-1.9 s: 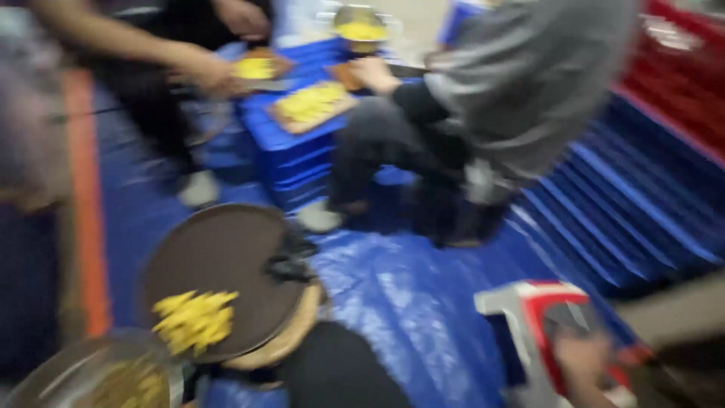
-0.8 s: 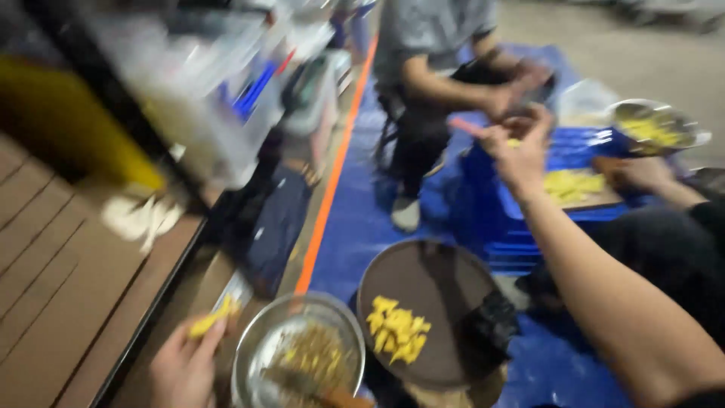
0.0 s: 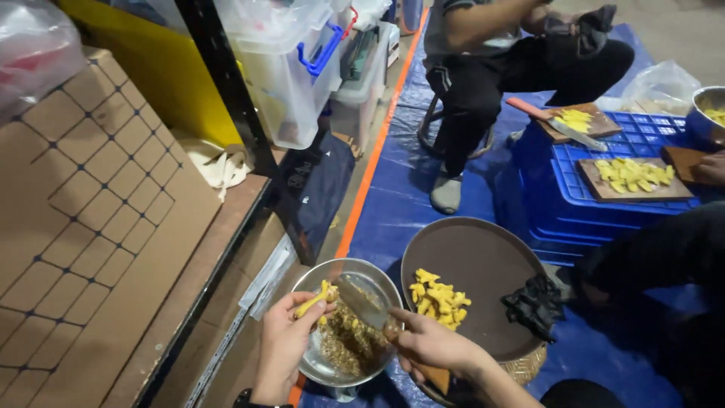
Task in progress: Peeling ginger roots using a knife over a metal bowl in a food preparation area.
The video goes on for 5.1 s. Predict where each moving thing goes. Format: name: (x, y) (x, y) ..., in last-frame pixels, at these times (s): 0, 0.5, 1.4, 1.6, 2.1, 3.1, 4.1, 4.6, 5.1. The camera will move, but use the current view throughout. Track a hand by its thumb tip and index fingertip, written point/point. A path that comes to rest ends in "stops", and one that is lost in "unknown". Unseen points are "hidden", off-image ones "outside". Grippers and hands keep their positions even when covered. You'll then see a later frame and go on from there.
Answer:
knobby yellow ginger piece: (316, 299) (335, 333) hidden hidden hidden (361, 319) hidden hidden (352, 333)
broad knife with wooden handle: (376, 316) (384, 307) (351, 303) (355, 300) (361, 301) (387, 290) hidden hidden (375, 291)
left hand: (324, 302)/(321, 297) (343, 337)/(341, 329) unknown
right hand: (389, 333)/(389, 311) (402, 349)/(403, 340) (364, 319)/(348, 316) (368, 319)/(364, 325) (377, 323)/(372, 328) (384, 302)/(394, 326) unknown

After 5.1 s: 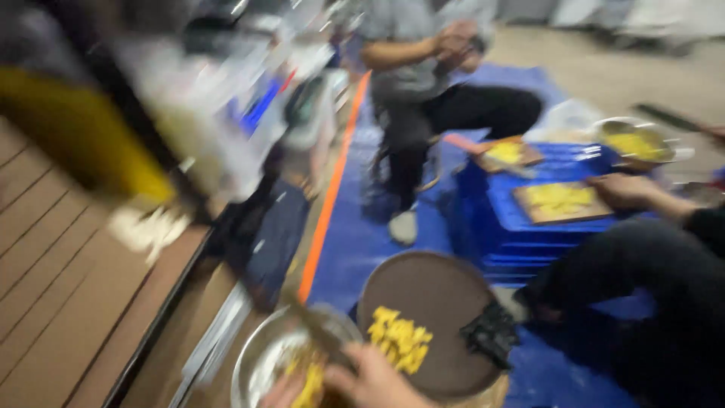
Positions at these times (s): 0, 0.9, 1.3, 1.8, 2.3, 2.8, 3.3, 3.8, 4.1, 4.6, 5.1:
knobby yellow ginger piece: (309, 385) (320, 392) (325, 378) (326, 385) (313, 376) (310, 374) (293, 387) (308, 381) (320, 384) (315, 387) (312, 384)
broad knife with wooden handle: (324, 337) (314, 360) (324, 336) (321, 339) (324, 330) (314, 345) (320, 338) (316, 343) (320, 344) (308, 357) (316, 355)
left hand: (311, 406)/(304, 376) (315, 381)/(319, 360) (321, 381)/(318, 357) (321, 386)/(319, 364) (318, 387)/(309, 365) (319, 386)/(309, 370) (306, 388)/(300, 366) (320, 384)/(315, 364) (311, 389)/(317, 370) (308, 381)/(312, 365) (307, 379)/(310, 362)
right hand: (325, 372)/(328, 367) (331, 380)/(311, 347) (338, 357)/(332, 356) (332, 360)/(324, 360) (331, 357)/(346, 372) (319, 376)/(311, 376) (323, 368)/(320, 352) (321, 373)/(324, 379) (323, 373)/(334, 383) (328, 374)/(313, 345) (327, 372)/(316, 350)

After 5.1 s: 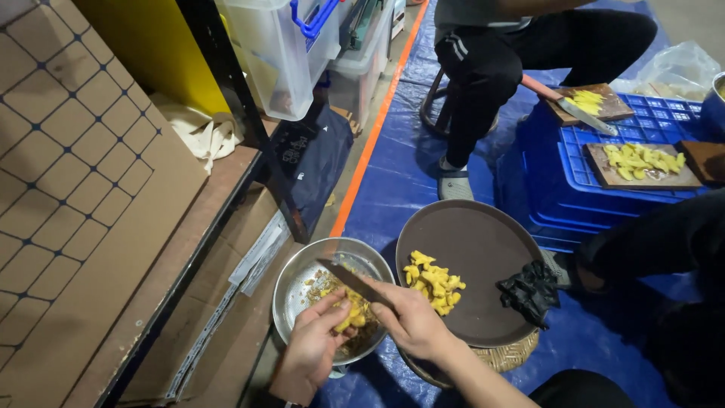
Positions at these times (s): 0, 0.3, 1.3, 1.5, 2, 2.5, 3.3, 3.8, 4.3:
broad knife with wooden handle: (362, 287) (369, 277) (361, 280) (360, 282) (353, 288) (363, 280) (352, 282) (355, 285) (368, 273)
left hand: (349, 307)/(351, 292) (349, 311)/(354, 292) (351, 310)/(356, 296) (348, 308)/(351, 296) (353, 312)/(356, 309) (351, 310)/(346, 299) (355, 310)/(353, 299) (356, 309)/(348, 287) (360, 312)/(350, 293)
right hand: (373, 304)/(362, 282) (377, 297)/(386, 311) (376, 300)/(392, 314) (376, 303)/(356, 278) (374, 308)/(353, 291) (373, 302)/(392, 319) (367, 302)/(356, 300) (372, 304)/(353, 283) (376, 294)/(386, 310)

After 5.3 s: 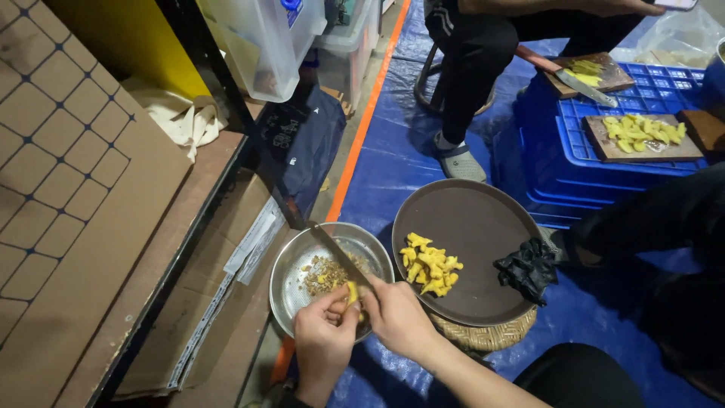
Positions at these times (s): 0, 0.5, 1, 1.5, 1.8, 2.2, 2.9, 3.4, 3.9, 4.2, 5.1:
knobby yellow ginger piece: (352, 295) (352, 305) (325, 290) (332, 290) (324, 288) (324, 288) (337, 305) (327, 288) (326, 291) (331, 291) (333, 298)
broad knife with wooden handle: (349, 265) (347, 269) (375, 243) (352, 257) (346, 262) (336, 273) (341, 283) (364, 256) (343, 268) (355, 254) (349, 261)
left hand: (357, 306)/(352, 288) (354, 310)/(348, 298) (323, 292)/(319, 286) (328, 297)/(318, 282) (323, 290)/(312, 270) (323, 288)/(313, 268) (336, 299)/(331, 272) (327, 291)/(317, 284) (335, 294)/(328, 281) (338, 296)/(332, 284) (327, 297)/(339, 291)
right hand: (362, 288)/(361, 303) (363, 290)/(372, 301) (368, 266)/(383, 279) (362, 276)/(372, 281) (358, 282)/(374, 302) (351, 292)/(348, 302) (357, 306)/(358, 326) (368, 281)/(362, 297) (354, 289)/(366, 308) (359, 280)/(365, 305) (355, 283)/(366, 308)

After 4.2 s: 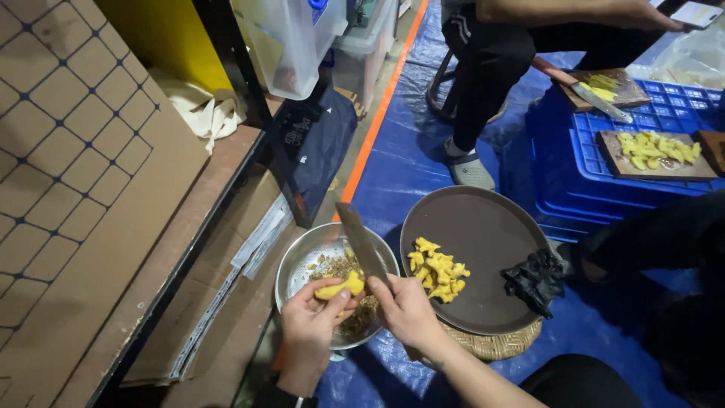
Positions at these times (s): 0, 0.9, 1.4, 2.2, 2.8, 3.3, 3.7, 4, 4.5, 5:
knobby yellow ginger piece: (341, 288) (342, 296) (345, 292) (342, 298) (363, 306) (366, 297) (321, 283) (333, 284) (336, 284) (340, 285)
broad knife with wooden handle: (367, 253) (363, 259) (378, 244) (371, 274) (374, 281) (400, 236) (351, 251) (362, 247) (356, 255) (346, 279)
left hand: (348, 293)/(342, 281) (336, 294)/(348, 289) (351, 299)/(349, 289) (353, 294)/(351, 289) (363, 296)/(365, 293) (345, 301)/(361, 299) (322, 289)/(320, 287) (341, 305)/(324, 265) (341, 302)/(330, 266) (335, 298)/(332, 281)
right hand: (370, 279)/(375, 305) (368, 281)/(377, 307) (389, 266)/(392, 303) (386, 297)/(363, 264) (396, 287)/(380, 271) (397, 260)/(377, 275) (352, 277)/(345, 263) (341, 286)/(341, 270) (354, 282)/(349, 275) (359, 292)/(349, 265)

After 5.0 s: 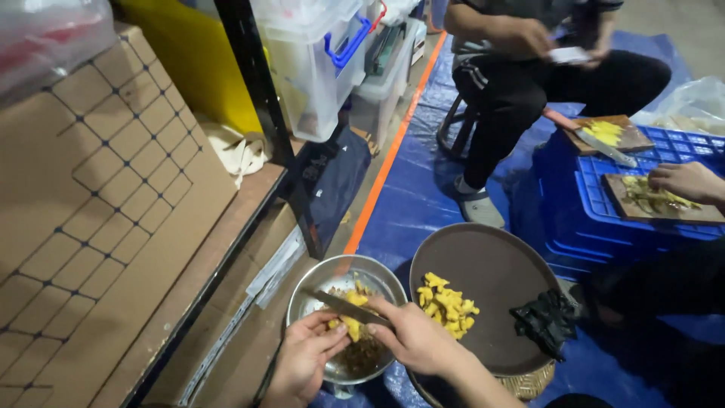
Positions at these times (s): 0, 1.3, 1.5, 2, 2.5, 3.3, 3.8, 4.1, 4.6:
knobby yellow ginger piece: (350, 317) (352, 333) (356, 321) (355, 322) (352, 311) (372, 308) (369, 310) (353, 307) (365, 320)
broad knife with wooden handle: (357, 312) (356, 298) (373, 281) (380, 283) (370, 286) (401, 277) (412, 278) (397, 295) (390, 297)
left hand: (345, 330)/(342, 314) (354, 337)/(353, 324) (352, 333)/(353, 321) (355, 333)/(351, 322) (353, 330)/(347, 318) (366, 333)/(351, 305) (360, 323)/(356, 305) (351, 318)/(344, 294) (362, 319)/(354, 293)
right hand: (369, 325)/(360, 298) (367, 318)/(357, 290) (377, 305)/(383, 330) (379, 304)/(383, 340) (375, 312)/(376, 334) (378, 313)/(392, 324) (390, 313)/(384, 306) (379, 327)/(376, 316) (402, 320)/(387, 308)

